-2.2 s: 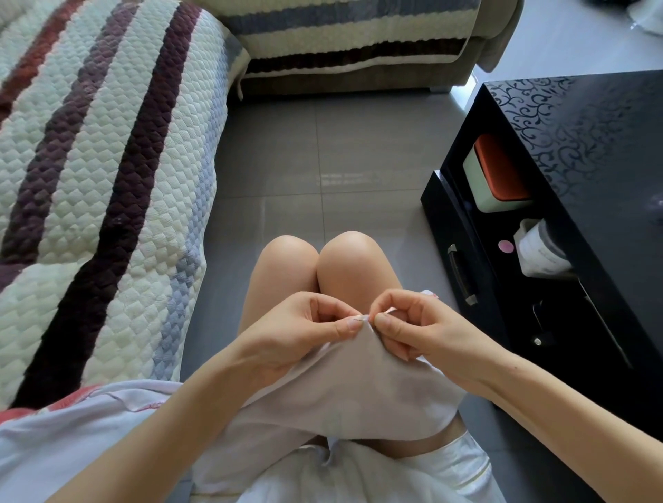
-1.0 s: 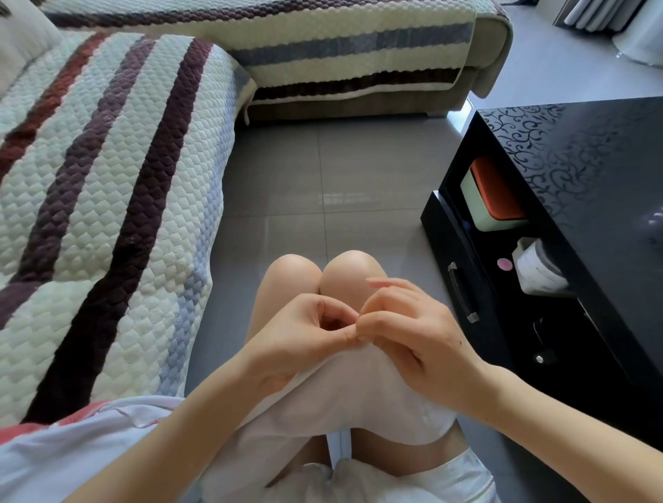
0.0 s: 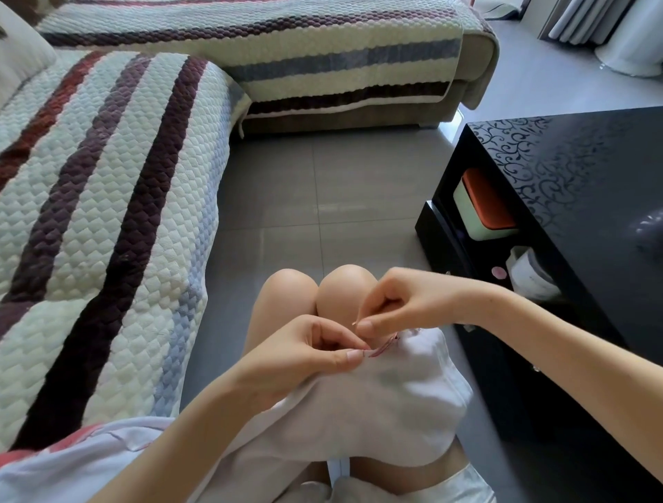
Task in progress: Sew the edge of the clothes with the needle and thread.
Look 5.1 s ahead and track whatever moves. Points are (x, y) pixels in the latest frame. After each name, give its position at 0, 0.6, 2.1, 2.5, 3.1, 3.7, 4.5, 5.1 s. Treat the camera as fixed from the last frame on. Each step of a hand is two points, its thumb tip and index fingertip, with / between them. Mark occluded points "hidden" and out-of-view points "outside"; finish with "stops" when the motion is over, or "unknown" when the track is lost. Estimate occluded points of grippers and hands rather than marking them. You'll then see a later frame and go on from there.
sewing needle with red thread: (356, 323) (414, 186) (386, 317) (373, 342) (368, 342) (369, 345) (368, 347) (359, 352)
left hand: (366, 360)/(379, 359) (367, 365)/(378, 368) (355, 344)/(357, 356) (351, 342)/(356, 350) (355, 344)/(359, 352) (359, 346)/(362, 355) (364, 348)/(371, 358) (373, 350)/(379, 355)
right hand: (352, 334)/(366, 339) (422, 193)/(428, 195) (388, 320)/(386, 327) (390, 342)/(387, 349) (387, 339)/(385, 351) (383, 341)/(375, 352) (375, 345)/(375, 351) (358, 341)/(362, 344)

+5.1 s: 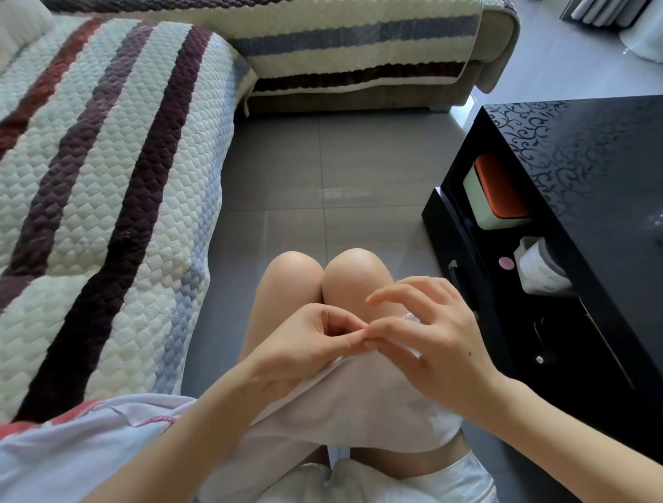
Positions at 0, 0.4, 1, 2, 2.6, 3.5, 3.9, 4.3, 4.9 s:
sewing needle with red thread: (365, 337) (365, 335) hidden (358, 246) (414, 183) (371, 325) (392, 313) (379, 322) (376, 323)
left hand: (379, 336)/(385, 341) (373, 337)/(379, 344) (381, 342)/(374, 355) (367, 343)/(374, 345) (370, 350)/(381, 352) (359, 334)/(367, 342) (354, 329)/(354, 344) (349, 323)/(355, 342) (347, 329)/(345, 346)
right hand: (365, 326)/(368, 329) (396, 334)/(421, 320) (347, 328)/(345, 336) (358, 248)/(363, 248) (411, 194)/(416, 202) (365, 339)/(383, 345) (386, 320)/(393, 325) (394, 327)/(388, 335) (392, 330)/(385, 333)

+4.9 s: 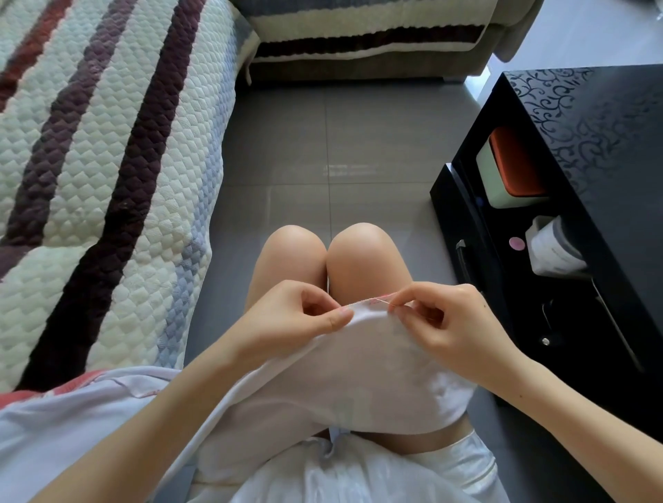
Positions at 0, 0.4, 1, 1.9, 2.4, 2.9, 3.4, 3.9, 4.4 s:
sewing needle with red thread: (382, 301) (383, 306) (382, 305) (378, 307) (378, 307) (377, 306) (379, 309) (390, 261) (402, 211)
left hand: (352, 307)/(349, 324) (365, 304)/(371, 313) (365, 302)/(373, 307) (374, 310)/(379, 313) (370, 306)/(380, 314) (380, 307)/(388, 317) (382, 314)/(390, 321) (388, 316)/(389, 324) (377, 319)/(385, 323)
right hand: (399, 308)/(392, 312) (403, 311)/(394, 318) (399, 310)/(388, 313) (394, 308)/(375, 311) (389, 308)/(378, 313) (380, 306)/(375, 312) (386, 310)/(386, 318) (370, 302)/(365, 313) (385, 222)/(396, 222)

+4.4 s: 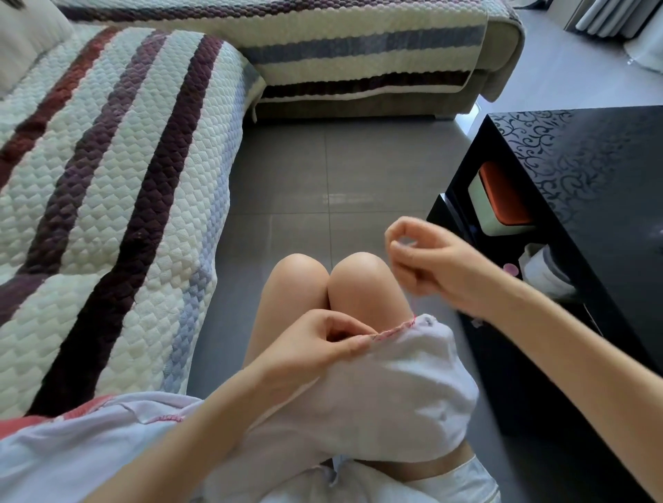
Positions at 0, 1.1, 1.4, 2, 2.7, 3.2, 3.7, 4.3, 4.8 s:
white garment with pink trim: (342, 410) (352, 402) (353, 401) (352, 395) (343, 399) stops
sewing needle with red thread: (399, 241) (399, 183) (397, 178) (365, 256) (373, 299) (372, 330) stops
left hand: (378, 341)/(386, 345) (376, 342)/(385, 346) (370, 340)/(387, 345) (371, 335)/(382, 339) (354, 329)/(355, 339) (352, 329)/(359, 333) (354, 332)/(361, 335) (359, 329)/(366, 337) (367, 336)/(372, 342)
right hand: (384, 250)/(394, 251) (399, 183)/(401, 187) (397, 179)/(402, 179) (361, 268)/(370, 272) (385, 302)/(382, 308) (391, 330)/(387, 339) (388, 326)/(390, 345) (387, 328)/(378, 341) (390, 329)/(377, 336)

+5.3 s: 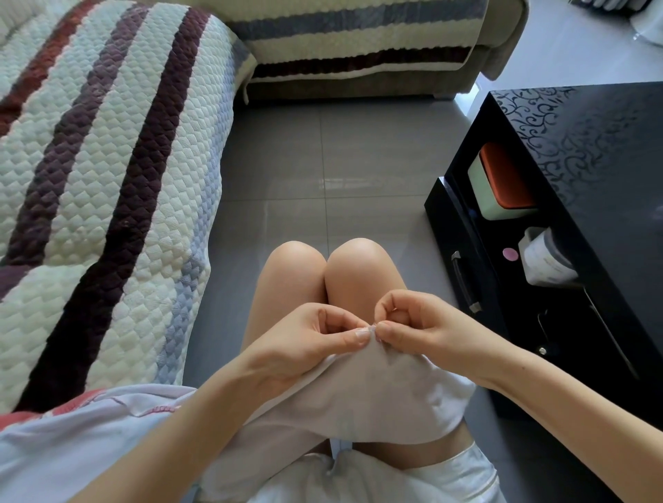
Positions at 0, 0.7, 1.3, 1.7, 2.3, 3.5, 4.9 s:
white garment with pink trim: (340, 399) (339, 397) (340, 397) (345, 392) (348, 388) (338, 388) (332, 392)
sewing needle with red thread: (371, 328) (363, 329) (387, 238) (501, 90) (365, 270) (381, 296) (364, 321)
left hand: (372, 331)/(381, 340) (372, 326)/(380, 332) (373, 325)/(370, 344) (370, 326)/(380, 333) (370, 321)/(378, 329) (354, 315)/(357, 328) (359, 320)/(361, 325)
right hand: (369, 327)/(375, 333) (364, 316)/(367, 319) (370, 246)/(378, 255) (490, 88)/(491, 95) (371, 283)/(379, 287) (372, 307)/(391, 309) (380, 316)/(383, 335)

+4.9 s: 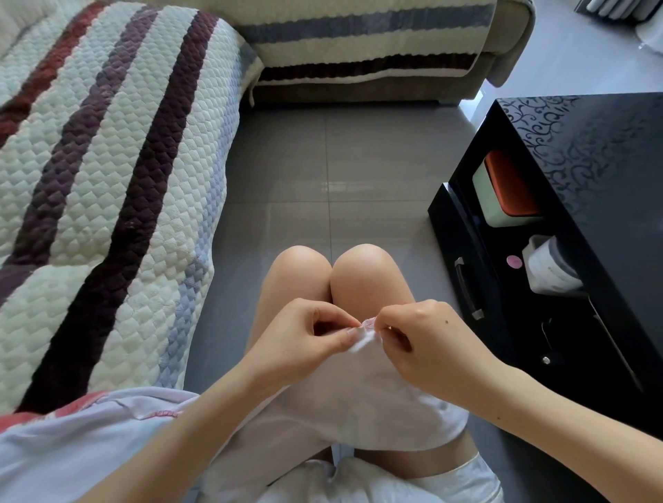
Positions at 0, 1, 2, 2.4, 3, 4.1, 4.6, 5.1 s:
white garment with pink trim: (337, 400) (339, 399) (338, 402) (338, 404) (331, 406) (345, 401) (346, 406) (346, 411)
sewing needle with red thread: (370, 329) (370, 326) (366, 331) (366, 336) (364, 346) (368, 308) (399, 172) (441, 173)
left hand: (365, 328)/(367, 333) (369, 325)/(376, 336) (376, 332)/(385, 339) (372, 335)/(385, 342) (370, 330)/(373, 343) (371, 334)/(388, 338) (374, 343)/(389, 344) (370, 360)/(386, 361)
right hand: (386, 324)/(389, 343) (390, 334)/(371, 333) (383, 322)/(387, 314) (364, 322)/(366, 328) (384, 333)/(360, 346) (361, 329)/(389, 318) (394, 178)/(403, 184) (454, 178)/(459, 178)

